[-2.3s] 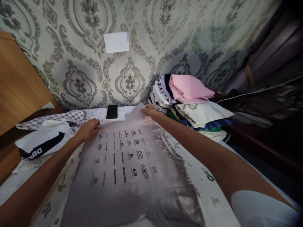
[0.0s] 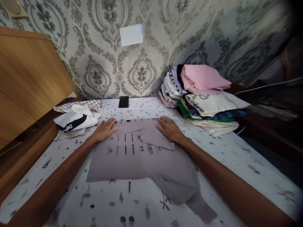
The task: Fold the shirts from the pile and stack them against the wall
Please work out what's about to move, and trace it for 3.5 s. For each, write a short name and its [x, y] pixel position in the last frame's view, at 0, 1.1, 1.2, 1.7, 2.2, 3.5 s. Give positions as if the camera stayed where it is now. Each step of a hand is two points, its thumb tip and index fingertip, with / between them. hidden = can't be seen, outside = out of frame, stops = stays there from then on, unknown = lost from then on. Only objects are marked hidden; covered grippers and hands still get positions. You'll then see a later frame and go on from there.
left hand: [116, 127]/[116, 120] [124, 130]/[119, 130] [122, 130]/[116, 128] [106, 123]/[104, 129] [111, 126]/[110, 119] [104, 161]/[104, 162]
right hand: [157, 125]/[157, 119] [157, 127]/[156, 122] [157, 127]/[155, 123] [158, 126]/[156, 122] [155, 129]/[156, 121] [198, 174]/[194, 170]

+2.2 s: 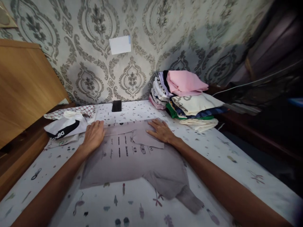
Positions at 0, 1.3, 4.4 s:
grey T-shirt with black logos: [133, 155] [131, 147] [129, 139]
left hand: [105, 130]/[104, 124] [98, 164]/[97, 166] unknown
right hand: [147, 130]/[148, 123] [182, 166]/[180, 164] [170, 135]/[168, 136]

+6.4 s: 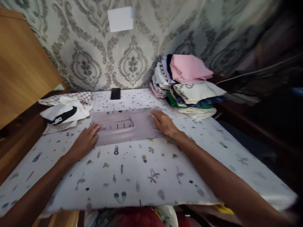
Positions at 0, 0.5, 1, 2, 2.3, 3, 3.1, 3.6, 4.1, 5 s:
grey T-shirt with black logos: [127, 126] [128, 126] [126, 123] [125, 125] [125, 123] [129, 128] [130, 128] [129, 125] [131, 124] [144, 123]
left hand: [97, 135]/[99, 127] [97, 135]/[99, 129] [148, 124]/[151, 122] [161, 121]/[162, 122] [150, 111]/[152, 109] [142, 114]/[143, 111] [135, 115]/[136, 112] [98, 113]/[100, 112] [97, 110]/[96, 109] [134, 111]/[134, 110]
right hand: [153, 115]/[150, 113] [174, 137]/[173, 135] [177, 131]/[172, 126] [179, 135]/[174, 136] [179, 130]/[173, 127] [163, 130]/[159, 130] [159, 131]/[155, 131] [92, 158]/[95, 150] [99, 138]/[95, 137] [136, 132]/[137, 132]

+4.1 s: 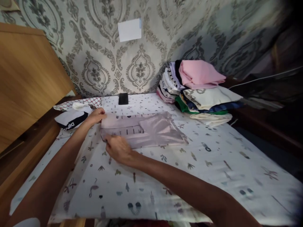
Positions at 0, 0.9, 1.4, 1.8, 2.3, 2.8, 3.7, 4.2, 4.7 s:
grey T-shirt with black logos: [141, 131] [154, 129] [155, 129] [155, 126] [156, 128] stops
left hand: [107, 116]/[106, 115] [143, 117]/[143, 116] [143, 116]/[144, 113] [148, 127]/[149, 119] [130, 115]/[128, 116] [131, 113]/[128, 113] [132, 129]/[131, 125] [129, 143]/[131, 140] [122, 151]/[125, 142]
right hand: [111, 145]/[106, 143] [147, 139]/[149, 140] [153, 143]/[149, 136] [149, 133]/[145, 126] [140, 129]/[141, 121] [139, 129]/[141, 121] [139, 129]/[141, 121] [136, 129]/[139, 121] [136, 129]/[138, 121]

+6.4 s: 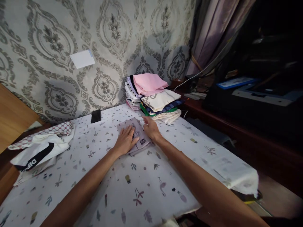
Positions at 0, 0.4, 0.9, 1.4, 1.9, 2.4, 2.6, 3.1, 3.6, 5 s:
grey T-shirt with black logos: [136, 136] [132, 138] [133, 138] [133, 138] [132, 138] [132, 136] [134, 135] [128, 128] [155, 104] hidden
white shirt with red lattice pattern: [50, 132] [50, 132] [50, 132] [50, 132] [50, 132] [50, 132] [50, 132] [50, 132] [50, 132] [42, 133]
left hand: [138, 138]/[136, 128] [124, 126]/[127, 124] [122, 123]/[119, 124] [122, 138]/[120, 140] [125, 156]/[124, 162] [131, 138]/[128, 140] [132, 141]/[127, 135] [120, 123]/[124, 111] [142, 98]/[145, 88] [59, 133]/[60, 130]

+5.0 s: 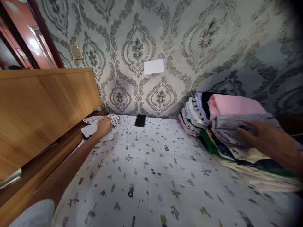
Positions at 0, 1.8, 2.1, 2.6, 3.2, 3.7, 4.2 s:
white shirt with red lattice pattern: [103, 120] [155, 180] [151, 179] [154, 177] [151, 180] [151, 179] [154, 175]
white shirt with black lettered band: [91, 131] [91, 131] [91, 131] [95, 112] [97, 129] stops
left hand: [112, 125]/[113, 122] [123, 122]/[122, 122] [113, 145]/[116, 140] [92, 115]/[92, 109] [120, 138]/[123, 132] [128, 138]/[133, 137] [132, 127]/[130, 130]

